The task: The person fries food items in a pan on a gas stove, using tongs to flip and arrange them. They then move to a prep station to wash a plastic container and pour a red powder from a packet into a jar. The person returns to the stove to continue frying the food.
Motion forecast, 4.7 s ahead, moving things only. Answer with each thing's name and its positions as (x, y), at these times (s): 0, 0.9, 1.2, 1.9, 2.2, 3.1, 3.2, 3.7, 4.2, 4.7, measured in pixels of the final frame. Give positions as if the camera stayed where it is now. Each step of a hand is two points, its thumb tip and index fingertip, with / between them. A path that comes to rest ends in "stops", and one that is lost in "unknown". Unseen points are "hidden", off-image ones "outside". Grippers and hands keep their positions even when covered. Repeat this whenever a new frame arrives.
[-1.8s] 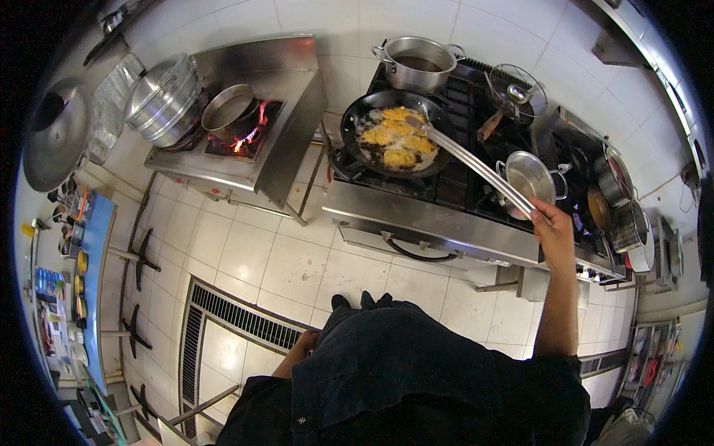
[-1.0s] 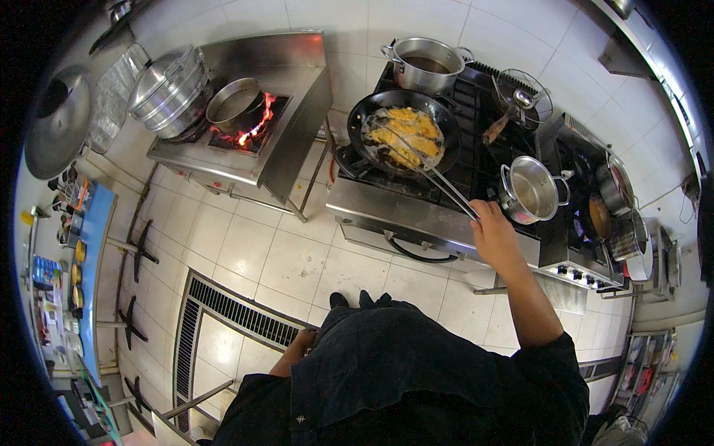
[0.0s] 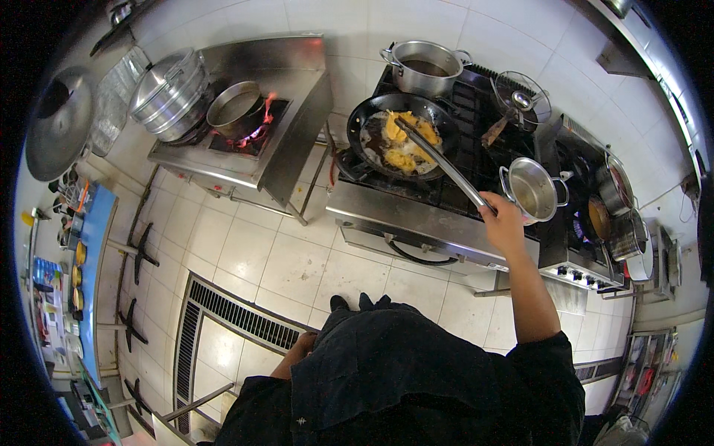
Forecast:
long metal tongs: (446, 165) (442, 176) (433, 168) (438, 171) (441, 174) (445, 168) (440, 183) (431, 190) (442, 181) (426, 200)
golden battered fritter: (395, 126) (399, 128) (386, 130) (387, 122) (392, 124) (393, 115) (379, 126) (385, 132) (396, 121) (375, 142)
right hand: (482, 206)/(482, 194) (478, 219)/(477, 203) (474, 219)/(468, 201) (474, 208)/(473, 193) (477, 210)/(472, 203) (486, 218)/(484, 202) (480, 228)/(477, 213) (468, 240)/(465, 228) (478, 233)/(477, 220) (467, 249)/(465, 235)

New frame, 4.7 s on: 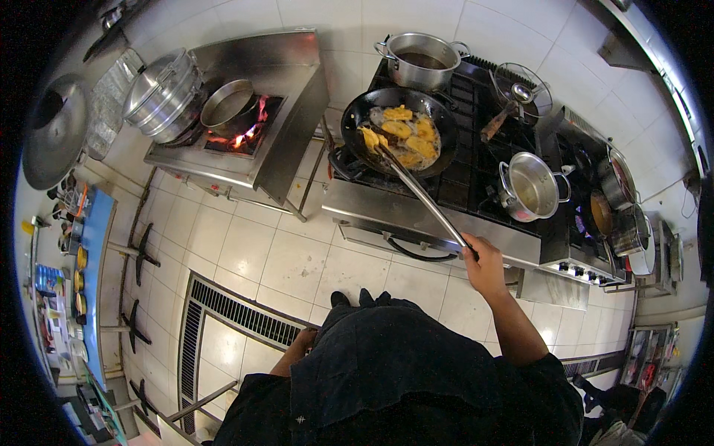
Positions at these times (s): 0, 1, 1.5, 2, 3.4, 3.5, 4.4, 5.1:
long metal tongs: (425, 198) (436, 188) (443, 173) (436, 175) (558, 241) (555, 236) (545, 231) (542, 226)
left hand: (320, 333)/(321, 334) (319, 332)/(321, 331) (320, 336)/(323, 329) (320, 328)/(324, 325) (314, 310)/(316, 307) (316, 308)/(318, 304) (315, 307)/(316, 303) (320, 354)/(318, 349)
right hand: (467, 249)/(465, 235) (475, 234)/(470, 223) (488, 218)/(487, 202) (474, 216)/(473, 202) (558, 287)/(562, 279) (557, 279)/(561, 272) (532, 270)/(551, 253) (459, 345)/(463, 344)

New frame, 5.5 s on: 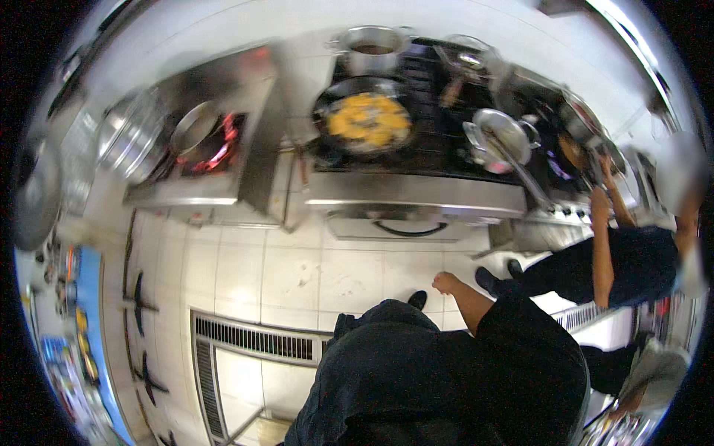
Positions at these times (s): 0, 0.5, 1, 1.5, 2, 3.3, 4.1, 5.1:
left hand: (320, 375)/(318, 370) (289, 382)/(287, 382) (293, 388)/(299, 388) (269, 388)/(277, 387) (217, 424)/(224, 424) outside outside outside
right hand: (436, 288)/(439, 289) (376, 290)/(383, 290) (242, 246)/(246, 243) (170, 333)/(174, 331) (162, 334)/(163, 328) outside outside outside

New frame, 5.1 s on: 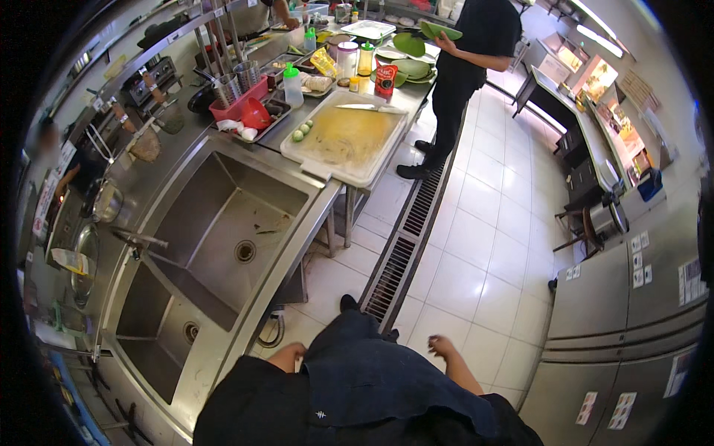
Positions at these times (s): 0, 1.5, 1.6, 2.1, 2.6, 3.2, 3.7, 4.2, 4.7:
left hand: (308, 355)/(303, 354) (311, 139)/(298, 131) (313, 141)/(297, 133) (304, 145)/(294, 139) (300, 146)/(291, 142) (309, 146)/(299, 143) (308, 147)/(298, 143) (306, 141)/(298, 137) (302, 143)/(294, 138)
right hand: (431, 342)/(430, 339) (455, 212)/(454, 215) (458, 217)/(457, 220) (447, 193)/(446, 197) (441, 193)/(443, 197) (435, 187)/(436, 190) (443, 188)/(443, 191) (457, 191)/(456, 193) (448, 192)/(448, 194)

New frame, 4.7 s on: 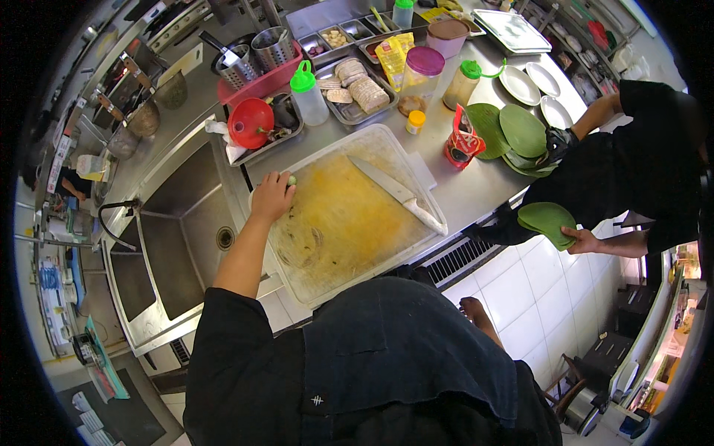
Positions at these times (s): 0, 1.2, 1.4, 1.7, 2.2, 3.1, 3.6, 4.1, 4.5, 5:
clear squeeze bottle with green cap: (462, 85) (462, 85) (462, 85) (462, 85) (462, 85) (474, 59) (408, 50) (218, 287) (201, 280) (170, 284)
left hand: (292, 189)/(287, 175) (358, 272)/(356, 260) (362, 323)/(359, 317) (334, 351)/(336, 353) (313, 381)/(314, 380) (336, 365)/(336, 363) (269, 341)/(273, 335) (215, 293)/(225, 281) (196, 285)/(198, 276) (137, 221)/(139, 221)
right hand: (459, 302)/(459, 301) (457, 298)/(456, 300) (458, 283)/(461, 286) (476, 156)/(486, 143) (483, 104)/(490, 106) (476, 57)/(493, 51) (436, 44)/(430, 17) (223, 310)/(202, 269) (202, 303)/(191, 268) (179, 297)/(188, 262)

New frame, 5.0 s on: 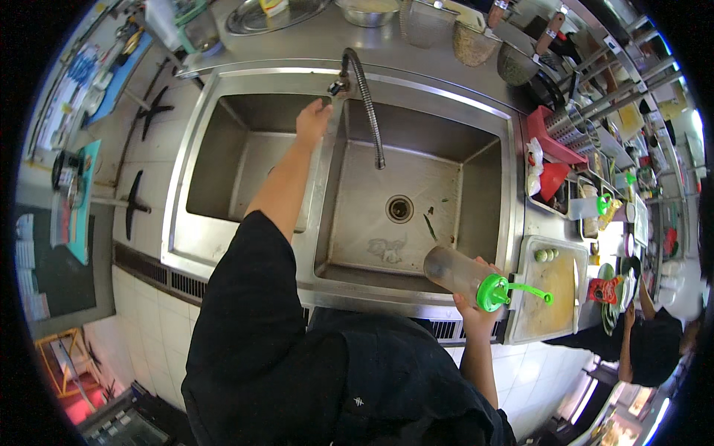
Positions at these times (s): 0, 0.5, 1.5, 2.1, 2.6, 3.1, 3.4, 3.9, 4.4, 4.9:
clear squeeze bottle with green cap: (463, 277) (457, 283) (408, 215) (414, 216) (416, 232) (368, 211) (362, 204) (368, 201) (388, 207) (413, 236)
left hand: (330, 105)/(320, 103) (330, 92)/(336, 104) (404, 188)/(415, 195) (398, 192)/(406, 194) (399, 250)/(417, 220) (386, 227)/(377, 205) (375, 213)/(358, 194) (379, 201)/(368, 189) (390, 205)/(388, 196) (377, 217)/(383, 220)
right hand: (455, 295)/(490, 265) (450, 301)/(483, 276) (397, 232)/(423, 202) (411, 238)/(435, 221) (411, 242)/(433, 220) (384, 229)/(391, 207) (384, 190)/(381, 191) (382, 224)/(391, 197) (393, 233)/(408, 203) (405, 245)/(424, 222)

